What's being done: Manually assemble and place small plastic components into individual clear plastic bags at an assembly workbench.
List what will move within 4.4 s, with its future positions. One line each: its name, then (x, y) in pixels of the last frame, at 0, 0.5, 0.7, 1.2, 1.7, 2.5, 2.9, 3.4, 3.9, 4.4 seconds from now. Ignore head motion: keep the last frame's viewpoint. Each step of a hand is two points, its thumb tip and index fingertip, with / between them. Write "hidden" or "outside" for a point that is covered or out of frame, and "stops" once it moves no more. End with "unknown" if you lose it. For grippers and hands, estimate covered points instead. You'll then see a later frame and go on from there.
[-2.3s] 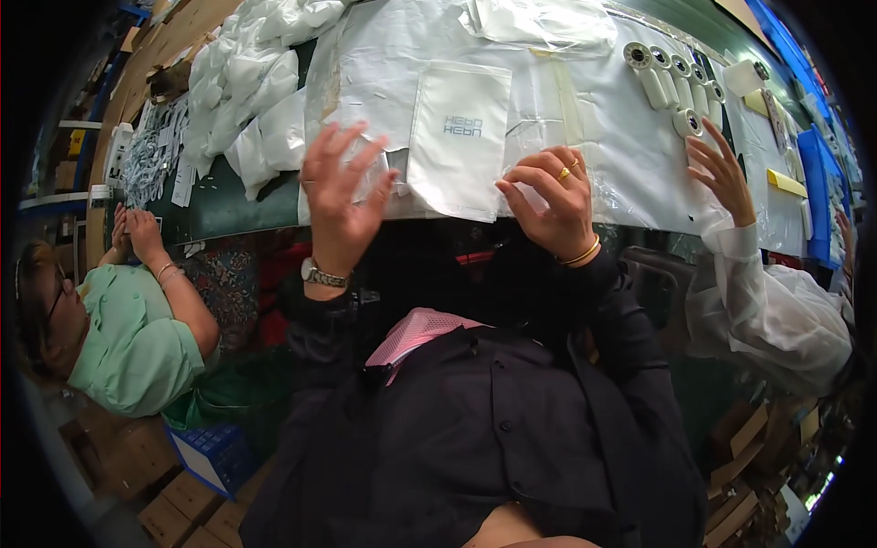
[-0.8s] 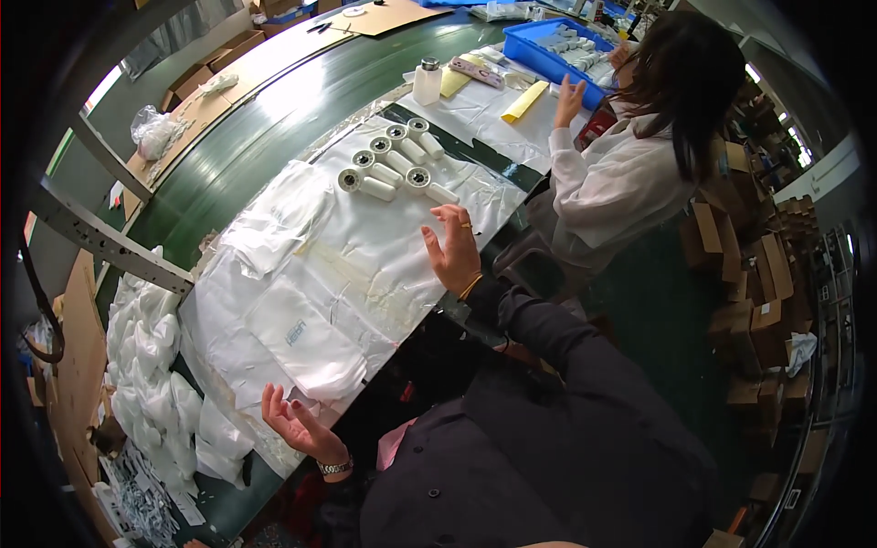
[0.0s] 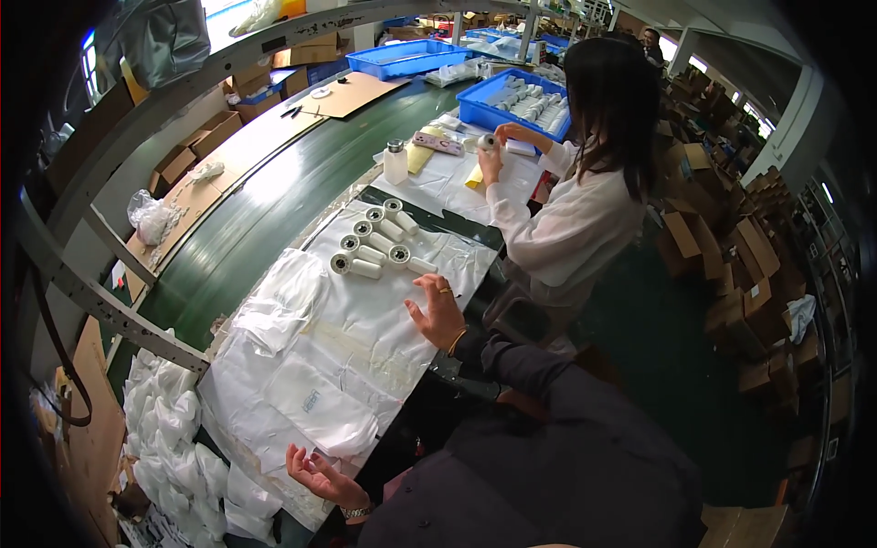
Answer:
white handheld mini fan: (410, 260) (410, 260) (410, 260) (410, 260) (410, 260) (410, 260) (410, 260) (410, 260) (407, 263) (348, 346)
left hand: (310, 457)/(301, 449) (305, 469)/(297, 464) (311, 465)/(294, 462) (308, 466)/(299, 468) (306, 461)/(297, 465) (316, 476)/(299, 473) (315, 474)/(305, 468) (320, 468)/(310, 461) (318, 462)/(313, 457) (318, 458)/(315, 454)
right hand: (408, 305)/(417, 282) (407, 321)/(408, 296) (408, 323)/(409, 297) (407, 334)/(403, 306) (410, 341)/(403, 315) (409, 335)/(404, 309) (411, 329)/(407, 303) (413, 291)/(419, 265) (415, 275)/(418, 255) (361, 356)/(363, 339)

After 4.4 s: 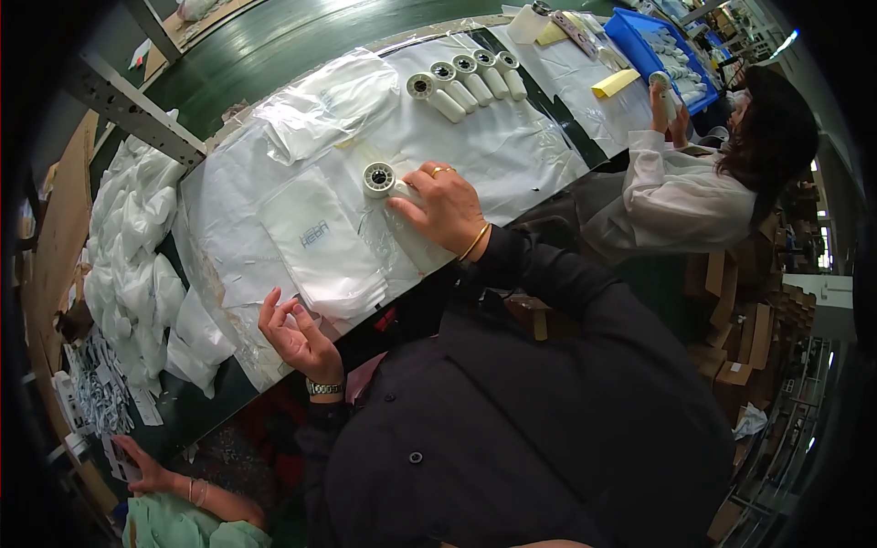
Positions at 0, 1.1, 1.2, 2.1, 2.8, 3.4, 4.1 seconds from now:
white handheld mini fan: (434, 96) (431, 137) (429, 162) (424, 179) stops
white handheld mini fan: (452, 84) (447, 120) (445, 137) (440, 157) stops
white handheld mini fan: (473, 77) (473, 77) (473, 77) (465, 78) (459, 143) stops
white handheld mini fan: (491, 73) (491, 73) (491, 73) (485, 66) (478, 128) (480, 137) (480, 137)
white handheld mini fan: (511, 73) (511, 73) (511, 73) (506, 64) (502, 120) (503, 135) (503, 135)
left hand: (297, 308)/(294, 301) (299, 310)/(295, 302) (299, 308)/(295, 300) (302, 306)/(298, 300) (303, 300)/(300, 297) (327, 313)/(315, 303) (344, 311)/(334, 298)
right hand: (397, 202)/(407, 182) (436, 157)/(446, 144) (437, 178)/(446, 161) (467, 97)/(482, 86) (465, 158)/(480, 145) (393, 267)/(385, 256) (409, 213)/(404, 189)

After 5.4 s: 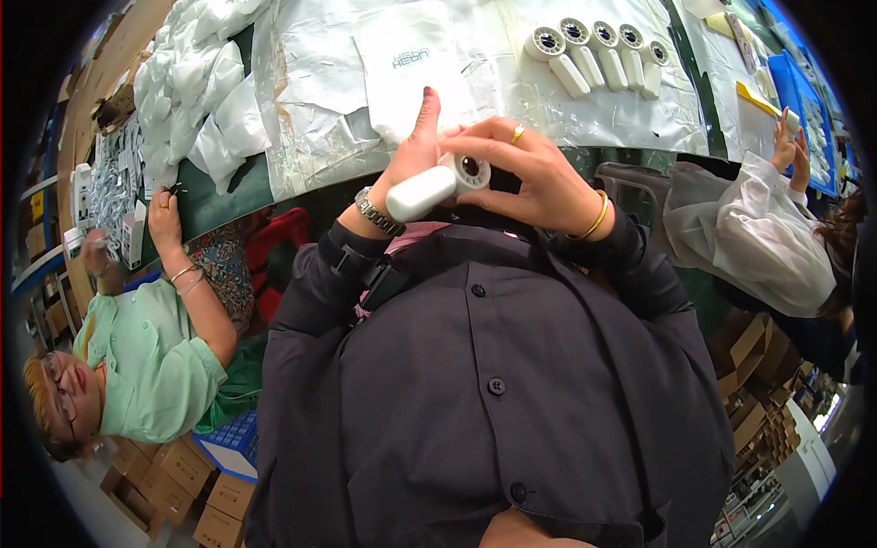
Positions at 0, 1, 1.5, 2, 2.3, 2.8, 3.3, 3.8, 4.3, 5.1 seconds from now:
white handheld mini fan: (441, 184) (453, 97) (459, 99) (480, 139) (467, 129) (470, 98) (457, 114) (452, 111) (456, 107) (442, 73)
translucent plastic bag with logo: (411, 73) (398, 83) (399, 81) (399, 81) (412, 80) (423, 81) (424, 84) (422, 85) (425, 87) (442, 81)
left hand: (418, 86)/(487, 135) (430, 115)/(419, 112) (422, 107)/(411, 107) (424, 103)/(412, 105) (431, 98)/(419, 98) (415, 104)/(397, 82) (433, 112)/(452, 117) (425, 120)/(451, 125) (437, 130)/(459, 138) (442, 131)/(455, 148)
right hand: (472, 198)/(446, 148) (465, 121)/(474, 101) (468, 121)/(478, 101) (474, 156)/(499, 126) (460, 135)/(482, 93) (449, 110)/(486, 84) (444, 123)/(478, 89) (440, 128)/(460, 92) (442, 118)/(465, 84) (457, 92)/(459, 63)

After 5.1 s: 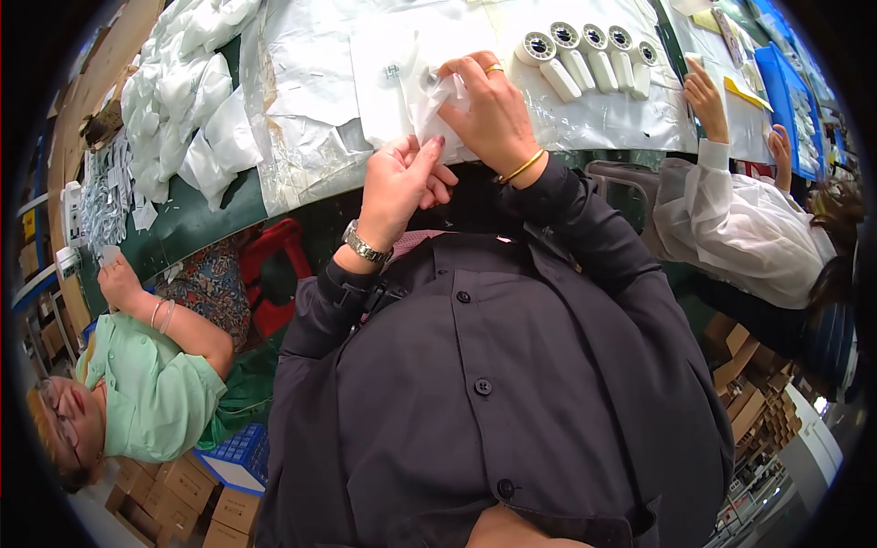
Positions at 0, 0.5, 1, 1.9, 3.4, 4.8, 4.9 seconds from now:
white handheld mini fan: (430, 82) (436, 79) (431, 81) (431, 88) (431, 91) (443, 98) (443, 98)
translucent plastic bag with logo: (430, 90) (440, 89) (438, 93) (429, 108) (429, 109) (449, 121) (449, 121)
left hand: (431, 140)/(445, 157) (421, 133)/(433, 153) (449, 156)/(449, 161) (414, 152)/(419, 166) (393, 170)/(397, 177) (384, 178)/(386, 163) (383, 176)/(384, 157)
right hand: (445, 101)/(447, 72) (473, 119)/(480, 96) (472, 127)/(495, 90) (463, 156)/(467, 148) (548, 143)/(549, 138) (527, 172)/(530, 156) (526, 173)/(527, 153)

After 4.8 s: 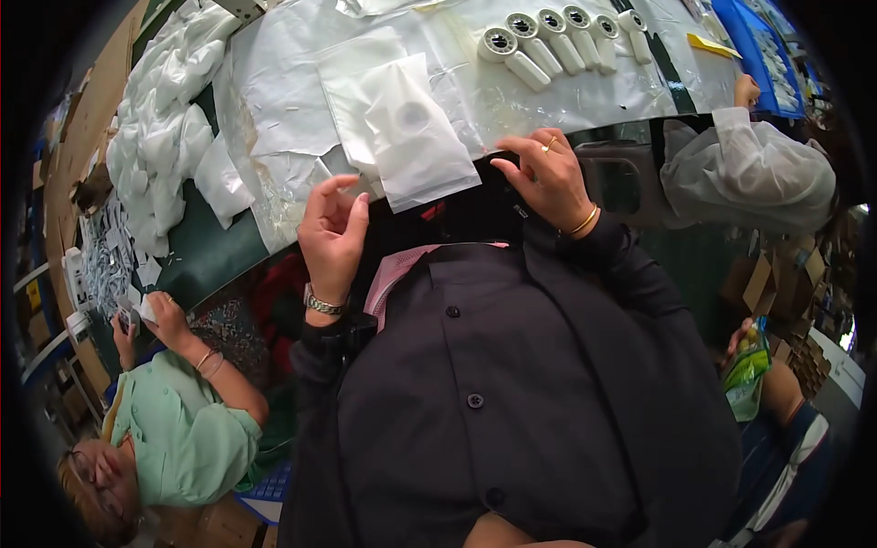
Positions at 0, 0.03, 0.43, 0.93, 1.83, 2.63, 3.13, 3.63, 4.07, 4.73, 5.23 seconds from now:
white handheld mini fan: (406, 111) (406, 111) (404, 119) (400, 127) (401, 121) (206, 184) (201, 215) hidden hidden hidden hidden
translucent plastic bag with logo: (415, 132) (415, 132) (411, 138) (403, 125) (400, 117) (204, 180) (204, 210) (224, 178) stops
left hand: (365, 198)/(364, 183) (364, 196)/(361, 178) (390, 182)/(404, 161) (385, 129)/(378, 137) (382, 116)/(357, 118) (226, 183)/(193, 192) (204, 214)/(184, 214) (217, 206)/(209, 192) (298, 176)/(312, 179) (281, 174)/(283, 164) (280, 164)/(290, 167)
right hand: (499, 166)/(498, 149) (498, 166)/(494, 147) (468, 161)/(441, 148) (434, 111)/(449, 122) (439, 106)/(456, 104) (475, 101)/(484, 101) (456, 110)/(468, 112) (454, 110)/(469, 121) (454, 117)/(476, 135) (456, 117)/(480, 135) (453, 108)/(475, 128)

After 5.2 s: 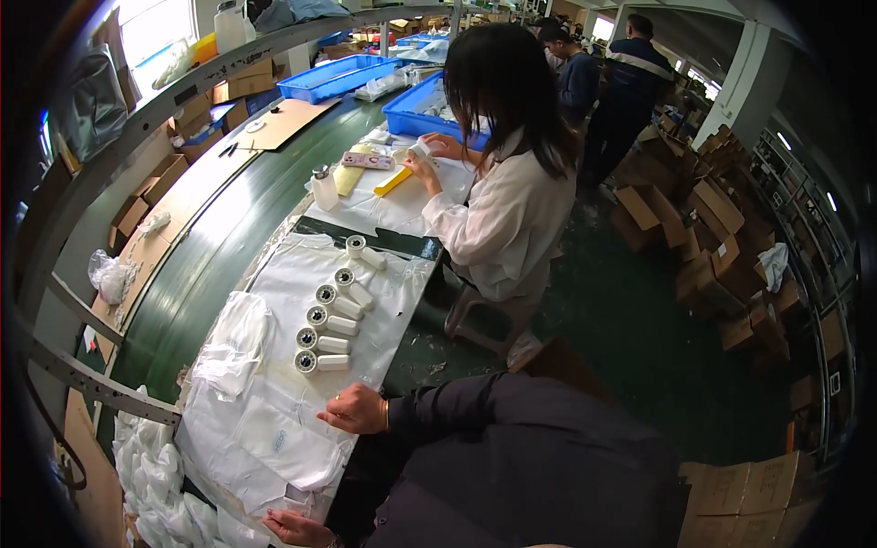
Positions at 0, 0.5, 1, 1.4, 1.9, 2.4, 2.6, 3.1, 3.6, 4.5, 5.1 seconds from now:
white handheld mini fan: (319, 362) (319, 362) (319, 362) (319, 362) (319, 362) (316, 354) (314, 363) (326, 390) (316, 420) (314, 442) (338, 455)
left hand: (267, 509)/(276, 508) (269, 504)/(289, 516) (261, 513)/(272, 508) (266, 509)/(261, 505) (274, 508)/(270, 504) (310, 480)/(304, 475) (318, 478)/(310, 474) (327, 462)/(312, 460) (323, 458)/(316, 460) (322, 454)/(315, 459) (309, 452)/(304, 458)
right hand: (322, 417)/(344, 416) (322, 415)/(344, 414) (321, 415)/(343, 415) (321, 418)/(342, 416) (337, 365)/(340, 360) (316, 362)/(316, 343) (317, 374)/(314, 350) (320, 416)/(321, 391) (336, 431)/(317, 408) (334, 443)/(318, 416) (361, 458)/(326, 430)

